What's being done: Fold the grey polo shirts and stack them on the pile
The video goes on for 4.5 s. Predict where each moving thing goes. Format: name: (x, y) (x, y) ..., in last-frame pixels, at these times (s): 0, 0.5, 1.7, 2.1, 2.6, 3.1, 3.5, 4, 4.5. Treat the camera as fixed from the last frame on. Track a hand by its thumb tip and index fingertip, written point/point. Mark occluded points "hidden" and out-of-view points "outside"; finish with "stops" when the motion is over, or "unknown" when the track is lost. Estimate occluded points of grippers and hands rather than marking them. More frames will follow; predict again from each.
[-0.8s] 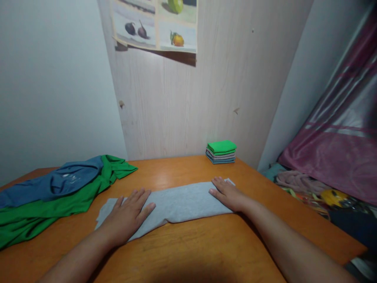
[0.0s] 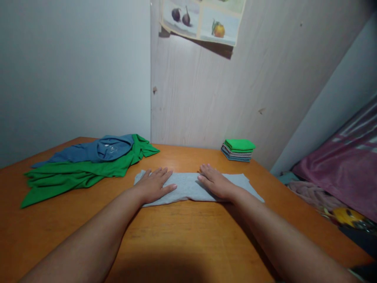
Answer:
grey polo shirt: (190, 186) (193, 188) (198, 188) (199, 189) (199, 189) (197, 189) (204, 187) (209, 186) (209, 186)
left hand: (175, 187)/(172, 173) (144, 166)/(137, 170) (144, 167)/(147, 174) (143, 167)/(146, 173) (152, 176)/(145, 179) (154, 171)/(150, 172) (165, 164)/(162, 157) (184, 177)/(182, 170) (182, 162)/(178, 167)
right hand: (199, 179)/(201, 169) (189, 180)/(191, 171) (162, 190)/(169, 174) (154, 189)/(160, 175) (150, 191)/(158, 175) (195, 175)/(190, 179) (202, 180)/(196, 180) (214, 172)/(207, 173) (218, 170)/(210, 173)

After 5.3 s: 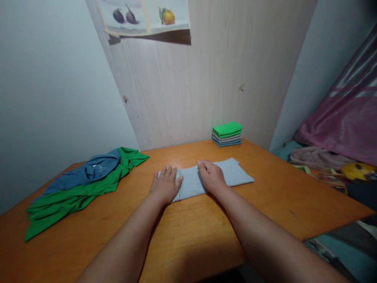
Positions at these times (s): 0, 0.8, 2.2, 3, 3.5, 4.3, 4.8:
grey polo shirt: (197, 180) (197, 180) (199, 179) (188, 181) stops
left hand: (182, 179)/(176, 170) (187, 183)/(178, 172) (191, 184)/(180, 171) stops
right hand: (200, 163)/(197, 169) (196, 175)/(203, 166) (232, 167)/(235, 167) (198, 179)/(200, 175) (197, 165)/(198, 167) (186, 167)/(188, 166) (197, 172)/(203, 163)

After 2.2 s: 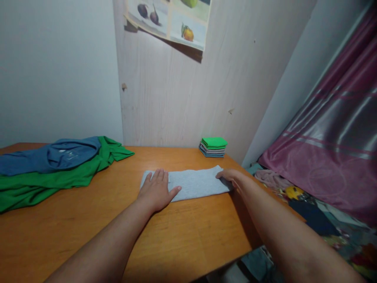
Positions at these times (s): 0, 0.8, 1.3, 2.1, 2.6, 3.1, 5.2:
grey polo shirt: (186, 184) (175, 185) (176, 185) (175, 185) (177, 184) (175, 185) (164, 183)
left hand: (179, 187)/(168, 174) (181, 187)/(169, 173) (182, 187)/(169, 173) (178, 188)/(167, 174) (179, 188)/(167, 174) (180, 187)/(168, 174) (152, 170)/(150, 171)
right hand: (216, 176)/(219, 177) (186, 183)/(187, 180) (187, 169)/(187, 171) (177, 170)/(176, 169) (185, 176)/(191, 169) (178, 180)/(179, 172) (182, 192)/(181, 182)

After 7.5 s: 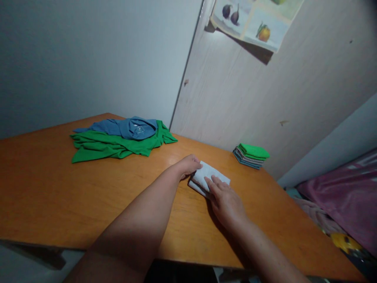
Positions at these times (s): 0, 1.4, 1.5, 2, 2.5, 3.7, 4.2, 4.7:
grey polo shirt: (208, 179) (208, 182) (210, 182) (210, 182) (208, 182) (218, 182) stops
left hand: (202, 168)/(200, 167) (209, 174)/(202, 163) (208, 174)/(202, 163) (208, 176)/(202, 162) (207, 189)/(203, 163) (213, 190)/(219, 176) (210, 190)/(219, 177) (212, 198)/(221, 177)
right hand: (215, 195)/(207, 179) (228, 192)/(230, 194) (225, 188)/(228, 191) (223, 186)/(227, 187) (220, 180)/(220, 177) (229, 198)/(228, 197) (231, 201)/(226, 192) (219, 198)/(225, 199)

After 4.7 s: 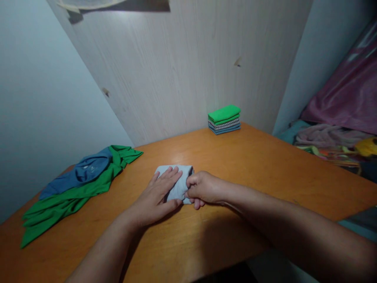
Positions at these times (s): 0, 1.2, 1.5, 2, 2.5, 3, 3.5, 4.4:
grey polo shirt: (176, 184) (177, 183) (176, 183) (178, 194) (181, 226) (185, 256) (160, 237) (162, 247)
left hand: (179, 202)/(182, 174) (180, 195)/(182, 178) (182, 197)/(181, 178) (182, 213)/(183, 189) outside/(191, 219) outside/(191, 251) (152, 239)/(159, 205) (159, 247)/(162, 205)
right hand: (187, 197)/(190, 197) (190, 170)/(186, 161) (188, 176)/(184, 168) (193, 185)/(192, 184) (191, 233)/(187, 198) (215, 266)/(199, 240) (162, 250)/(159, 208) (181, 241)/(172, 218)

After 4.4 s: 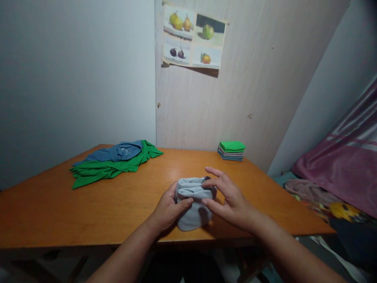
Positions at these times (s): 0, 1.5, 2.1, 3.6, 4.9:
left hand: (194, 201)/(192, 184) (194, 205)/(195, 185) (193, 205)/(196, 188) (194, 206)/(196, 189) (182, 206)/(174, 193)
right hand: (207, 201)/(205, 188) (199, 200)/(198, 171) (204, 195)/(202, 190) (190, 208)/(186, 179) (202, 198)/(200, 189)

